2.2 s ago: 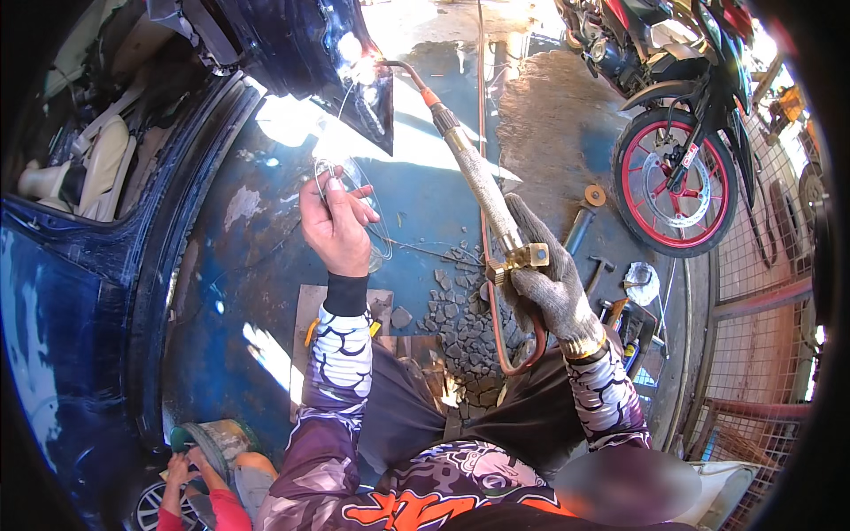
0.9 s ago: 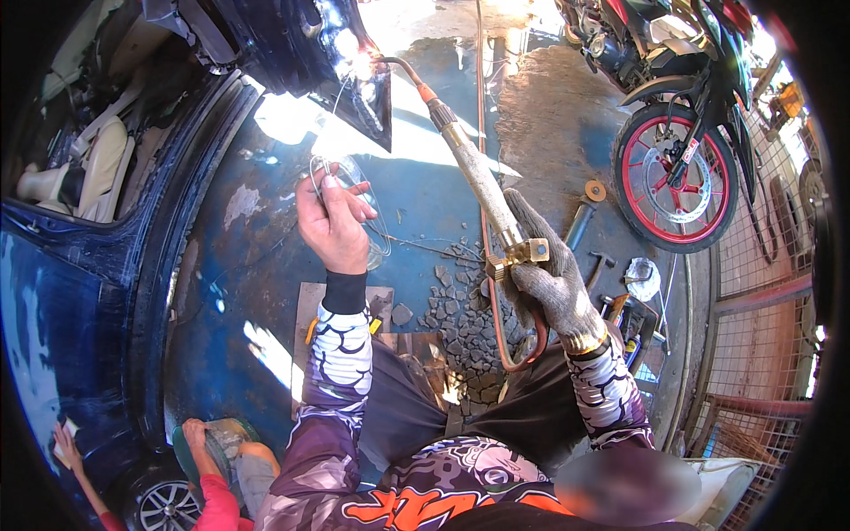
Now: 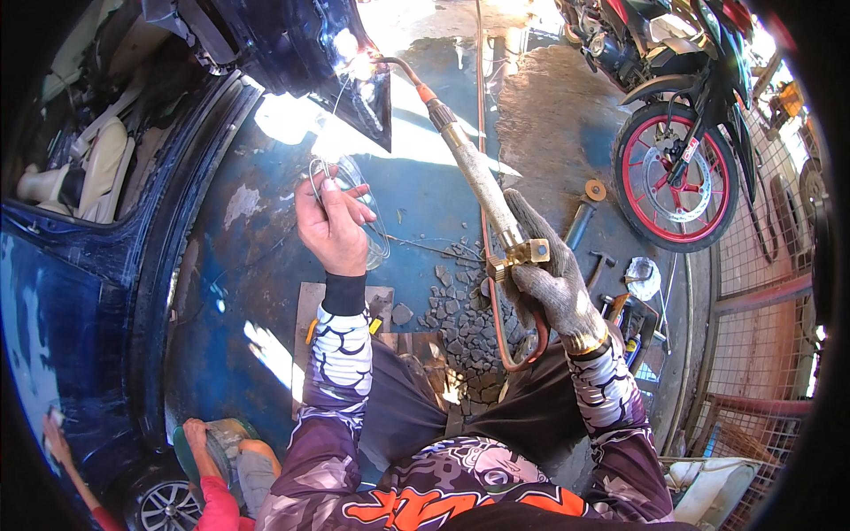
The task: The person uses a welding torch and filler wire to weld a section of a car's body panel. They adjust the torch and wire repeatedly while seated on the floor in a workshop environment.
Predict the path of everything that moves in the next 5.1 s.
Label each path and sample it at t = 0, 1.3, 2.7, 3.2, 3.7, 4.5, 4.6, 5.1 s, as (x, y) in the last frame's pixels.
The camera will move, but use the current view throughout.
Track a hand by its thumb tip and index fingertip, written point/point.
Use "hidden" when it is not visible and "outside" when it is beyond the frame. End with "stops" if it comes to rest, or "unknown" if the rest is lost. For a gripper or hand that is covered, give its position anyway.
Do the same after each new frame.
brass gas welding torch with hose: (479, 179) (464, 202) (479, 184) (485, 177) stops
coil of thin filler wire: (345, 186) (339, 234) (328, 201) (340, 181) stops
left hand: (327, 185)/(332, 168) (317, 223)/(326, 212) (314, 203)/(319, 185) (331, 182)/(337, 167) stops
right hand: (518, 276)/(512, 206) (524, 292)/(508, 229) (522, 283)/(518, 214) (521, 269)/(517, 202) stops

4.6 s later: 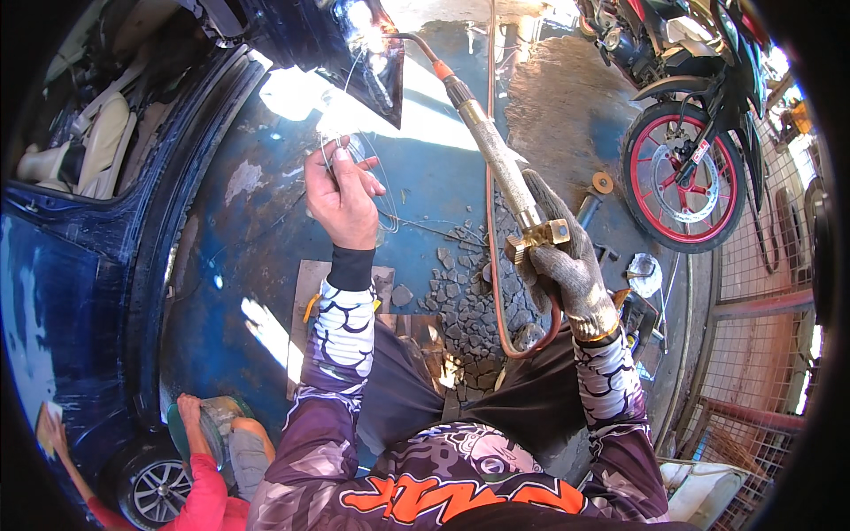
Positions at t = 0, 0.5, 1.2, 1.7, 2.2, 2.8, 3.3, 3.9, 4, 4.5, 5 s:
brass gas welding torch with hose: (501, 157) (501, 157) (476, 190) (453, 192) (463, 194) (502, 164) (503, 162) (500, 164) (496, 170) (469, 189) (475, 189)
coil of thin filler wire: (349, 154) (350, 155) (329, 182) (344, 198) (377, 189) (352, 169) (355, 167) (349, 168) (342, 175) (432, 229) (409, 222)
left hand: (337, 154)/(346, 141) (339, 155)/(346, 141) (316, 181)/(320, 166) (357, 190)/(363, 176) (379, 189)/(385, 176) (338, 162)/(344, 147) (341, 161)/(346, 149) (335, 165)/(341, 150) (332, 175)/(335, 159) (438, 233)/(430, 216) (419, 226)/(411, 209)
right hand: (535, 249)/(534, 183) (534, 251)/(530, 184) (525, 292)/(501, 207) (512, 299)/(496, 202) (527, 290)/(509, 210) (541, 265)/(534, 189) (541, 255)/(532, 186) (540, 258)/(534, 188) (540, 266)/(528, 194) (522, 271)/(505, 220) (524, 283)/(512, 214)

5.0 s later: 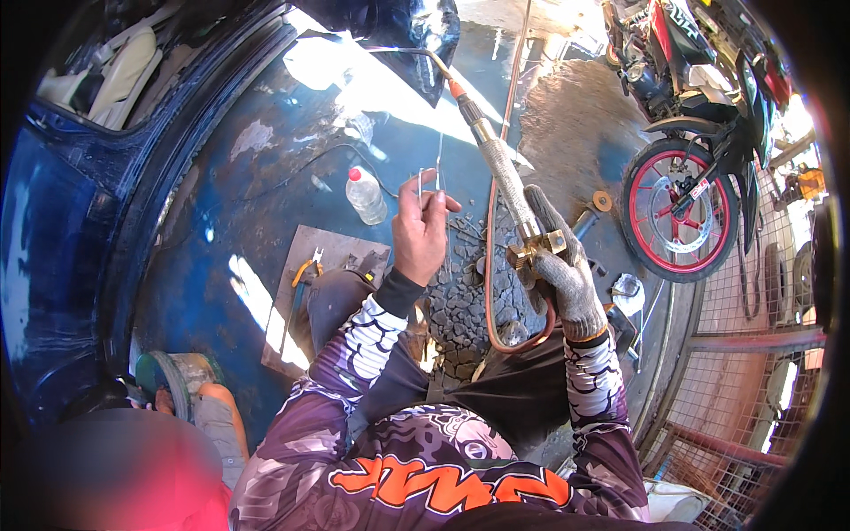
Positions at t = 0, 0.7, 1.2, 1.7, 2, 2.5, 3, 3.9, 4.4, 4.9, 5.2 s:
brass gas welding torch with hose: (502, 169) (502, 171) (507, 166) (509, 165) (510, 165) (538, 157) (539, 158) (499, 181) (474, 163) (518, 163) (540, 163)
coil of thin filler wire: (430, 190) (411, 140) (406, 138) (405, 143) (403, 143) (397, 137) (397, 135) (368, 171) (302, 171) (320, 163) (321, 162)
left hand: (439, 195)/(434, 178) (422, 148)/(416, 140) (409, 132)/(401, 122) (406, 137)/(401, 127) (403, 138)/(399, 129) (392, 125)/(388, 115) (392, 122)/(384, 108) (384, 179)/(370, 167) (313, 172)/(315, 169) (330, 160)/(332, 157) (331, 162)/(334, 158)
right hand: (535, 260)/(529, 200) (538, 272)/(531, 205) (538, 270)/(534, 203) (544, 267)/(538, 200) (545, 268)/(540, 200) (557, 244)/(562, 187) (555, 246)/(558, 187) (520, 209)/(516, 205) (482, 174)/(476, 180) (525, 173)/(516, 180) (535, 170)/(525, 171)

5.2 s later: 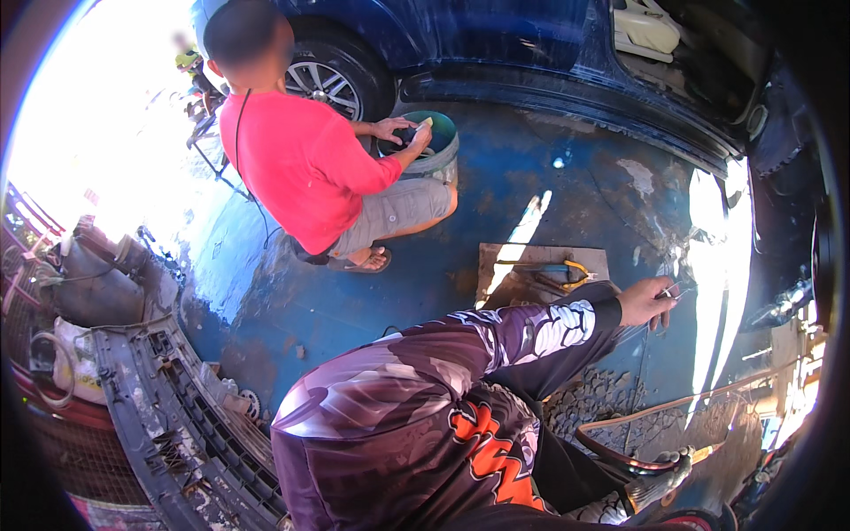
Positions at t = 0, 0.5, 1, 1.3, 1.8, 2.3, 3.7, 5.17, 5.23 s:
brass gas welding torch with hose: (696, 457) (690, 474) (691, 474) (691, 474) (692, 474) (701, 469) (695, 471) hidden hidden
coil of thin filler wire: (669, 292) (667, 292) (668, 292) (667, 292) (667, 294) (648, 298) (655, 394) hidden hidden
left hand: (673, 301)/(674, 301) (673, 301)/(672, 303) (672, 301)/(671, 302) (673, 302)/(673, 303) (671, 302)/(674, 301) (657, 289)/(663, 286) (646, 392)/(653, 392) unknown
right hand: (690, 455)/(688, 448) (691, 468)/(691, 458) (693, 468)/(692, 458) (695, 470)/(694, 460) (695, 474)/(691, 460) (687, 476)/(693, 467) (671, 477)/(673, 474) unknown

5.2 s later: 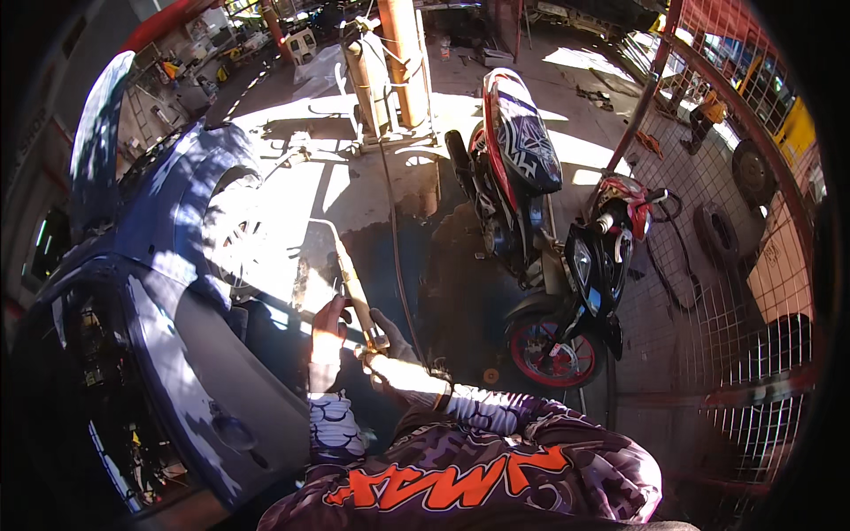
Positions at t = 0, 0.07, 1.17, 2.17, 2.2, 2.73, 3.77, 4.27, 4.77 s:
brass gas welding torch with hose: (356, 295) (347, 283) (310, 173) (322, 134) (324, 132) (334, 111) (308, 102) (294, 82) (259, 117)
coil of thin filler wire: (340, 303) (332, 284) hidden hidden hidden hidden hidden hidden (368, 157)
left hand: (343, 306)/(355, 310) (337, 279)/(350, 286) (315, 164)/(319, 179) (323, 127)/(328, 137) (324, 125)/(330, 136) (331, 104)/(337, 116) (314, 96)/(314, 105) (298, 70)/(299, 83) (363, 148)/(363, 157)
right hand: (368, 361)/(371, 329) (357, 338)/(359, 305) (412, 104)/(414, 108) outside outside outside (363, 6)/(358, 8) (326, 82)/(326, 90) (278, 112)/(279, 125)

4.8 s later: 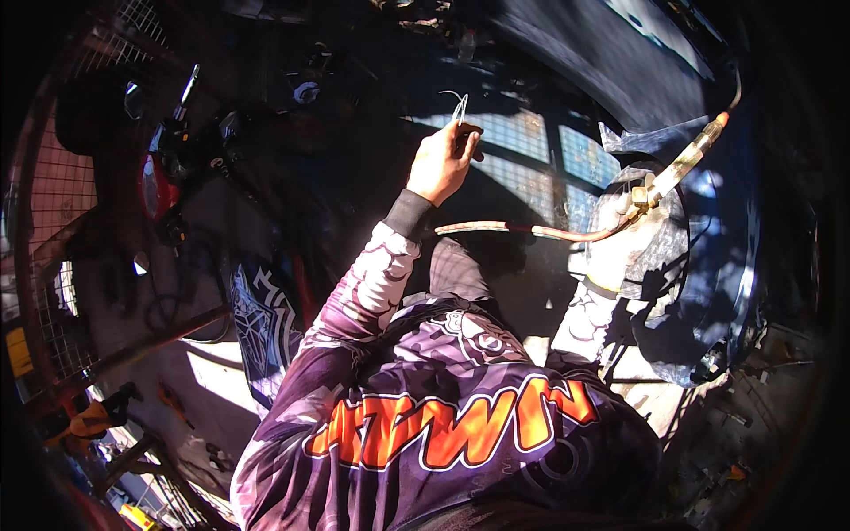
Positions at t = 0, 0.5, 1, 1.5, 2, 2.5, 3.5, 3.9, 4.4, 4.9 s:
brass gas welding torch with hose: (677, 169) (587, 105) hidden hidden hidden hidden outside outside (370, 6) (362, 32)
coil of thin filler wire: (460, 114) (308, 122) (303, 17) outside outside outside outside outside (386, 18) (379, 43)
left hand: (475, 137)/(474, 133) (311, 134)/(311, 140) (309, 18)/(316, 21) outside outside outside outside outside (407, 19)/(402, 22) (457, 34)/(460, 36)
right hand: (658, 207)/(643, 188) (580, 105)/(569, 113) unknown

